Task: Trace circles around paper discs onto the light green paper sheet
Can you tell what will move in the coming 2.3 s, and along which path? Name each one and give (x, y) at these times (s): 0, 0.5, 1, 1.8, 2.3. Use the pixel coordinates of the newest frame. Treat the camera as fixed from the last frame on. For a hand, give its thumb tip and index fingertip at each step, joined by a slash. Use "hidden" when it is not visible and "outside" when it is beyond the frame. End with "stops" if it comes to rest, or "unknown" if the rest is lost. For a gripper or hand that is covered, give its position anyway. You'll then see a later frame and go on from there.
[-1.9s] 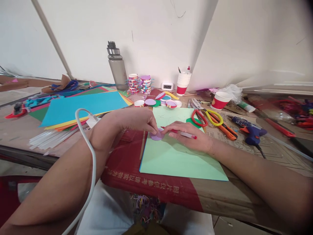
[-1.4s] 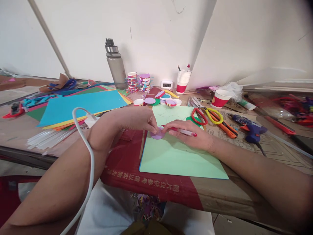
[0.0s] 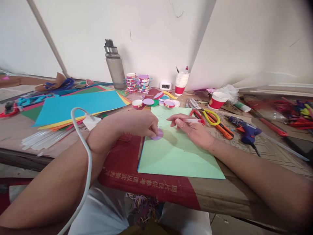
red and white pen: (186, 121) (190, 110) (169, 115) (168, 118) (167, 118)
left hand: (155, 136)/(152, 140) (150, 133)/(144, 137) unknown
right hand: (175, 120)/(168, 122) (176, 110)/(174, 118) (159, 118)/(160, 124) (158, 122)/(159, 128) (158, 122)/(159, 126)

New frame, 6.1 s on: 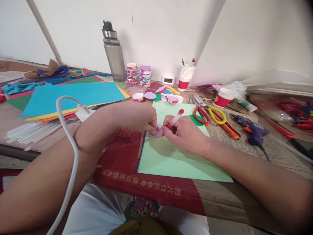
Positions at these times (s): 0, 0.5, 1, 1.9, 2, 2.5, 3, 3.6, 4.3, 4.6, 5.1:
red and white pen: (175, 120) (172, 122) (172, 125) (171, 125) (171, 125) (174, 124) (187, 110) (176, 119) (176, 121) (175, 121) (175, 116)
left hand: (153, 129)/(150, 135) (151, 128)/(146, 134) (152, 122)/(153, 125) (150, 122)/(150, 125) (150, 122)/(150, 127) (155, 127)/(153, 128) (154, 129)/(153, 134) (159, 141)/(158, 145) (181, 161)/(167, 135) (183, 161)/(166, 141) (187, 163)/(175, 142)
right hand: (163, 130)/(167, 135) (161, 130)/(161, 136) (156, 131)/(156, 134) (156, 132)/(158, 136) (156, 133)/(158, 136) (161, 132)/(164, 137) (173, 109)/(172, 115) (165, 119)/(163, 123) (164, 120)/(163, 125) (164, 120)/(163, 125) (163, 117)/(163, 122)

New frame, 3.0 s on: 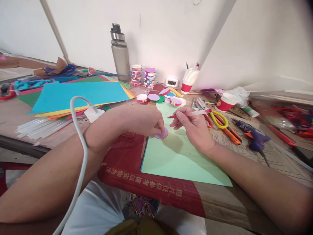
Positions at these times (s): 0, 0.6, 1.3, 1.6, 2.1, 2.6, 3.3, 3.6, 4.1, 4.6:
red and white pen: (191, 114) (179, 121) (179, 123) (178, 123) (178, 119) (174, 118) (171, 118) (170, 118) (167, 118) (166, 119)
left hand: (157, 130)/(156, 135) (162, 142)/(161, 146) (182, 162)/(169, 137) (184, 163)/(168, 142) (188, 165)/(176, 143) (187, 165)/(177, 147) (184, 163)/(178, 152) (193, 173)/(177, 152) (197, 199)/(179, 150) (198, 198)/(181, 153)
right hand: (177, 111)/(176, 117) (169, 121)/(167, 125) (168, 122)/(166, 126) (167, 122)/(166, 127) (166, 119)/(166, 124) (163, 120)/(164, 126) (160, 121)/(162, 127) (159, 121)/(160, 127) (156, 121)/(158, 127) (155, 124)/(156, 130)

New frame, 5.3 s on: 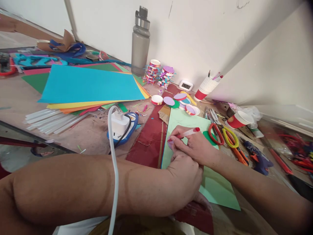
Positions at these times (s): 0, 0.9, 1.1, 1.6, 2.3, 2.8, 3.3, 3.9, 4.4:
purple paper disc: (172, 142) (172, 142) (172, 141) (180, 141) (194, 141) (197, 147) stops
red and white pen: (185, 134) (184, 134) (186, 133) (227, 134) (233, 128) (235, 130) (236, 130) (239, 130) (249, 129)
left hand: (210, 205)/(190, 169) (211, 211)/(191, 164) (210, 210)/(193, 160) (181, 143)/(178, 146) (189, 153)/(194, 147) (204, 140)/(194, 139) (195, 149)/(192, 150) (197, 147)/(193, 150) (196, 150)/(191, 152)
right hand: (172, 137)/(172, 143) (171, 141)/(173, 146) (174, 138)/(175, 144) (214, 129)/(209, 136) (221, 126)/(213, 133) (221, 126)/(214, 133) (222, 126)/(215, 133) (225, 126)/(217, 131) (233, 123)/(227, 128)

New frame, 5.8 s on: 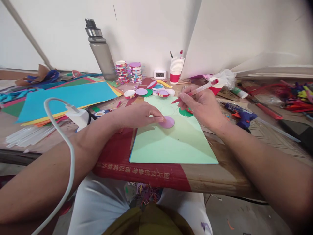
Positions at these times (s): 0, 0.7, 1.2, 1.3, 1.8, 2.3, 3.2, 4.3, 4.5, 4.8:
red and white pen: (196, 91) (189, 96) (180, 104) (178, 106) (176, 108) (181, 105) (178, 106) (191, 63) (178, 87) (170, 106)
left hand: (163, 121)/(162, 125) (163, 127)/(163, 133) (170, 143)/(170, 130) (169, 145)/(168, 130) (181, 148)/(170, 131) (182, 158)/(170, 136) (183, 160)/(169, 140) (184, 163)/(170, 140) stops
right hand: (177, 93)/(180, 102) (175, 98)/(176, 109) (169, 106)/(169, 117) (168, 109)/(169, 120) (167, 111)/(168, 121) (168, 109)/(169, 118) (167, 109)/(167, 116) (169, 79)/(171, 84) (164, 93)/(167, 98) (161, 113)/(162, 118)

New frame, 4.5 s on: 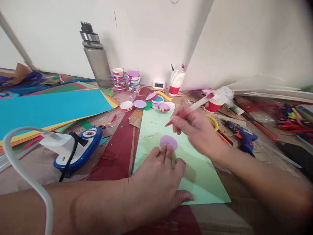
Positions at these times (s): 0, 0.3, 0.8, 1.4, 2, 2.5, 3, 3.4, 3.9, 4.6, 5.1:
red and white pen: (190, 110) (176, 126) (179, 130) (205, 106) (206, 103) (197, 108) (193, 110) (196, 107) (197, 107) (190, 114) (176, 128)
green paper disc: (190, 129) (190, 129) (190, 129) (190, 129) (190, 129) (189, 129) (189, 128) (191, 124) (192, 122) stops
right hand: (173, 115)/(175, 120) (166, 134)/(167, 139) (164, 136)/(166, 141) (195, 104)/(195, 107) (190, 105)/(192, 110) (185, 113)/(188, 117) (183, 117)/(184, 121) (187, 114)/(187, 118) (188, 113)/(187, 117) (176, 120)/(178, 126) (164, 137)/(166, 141)

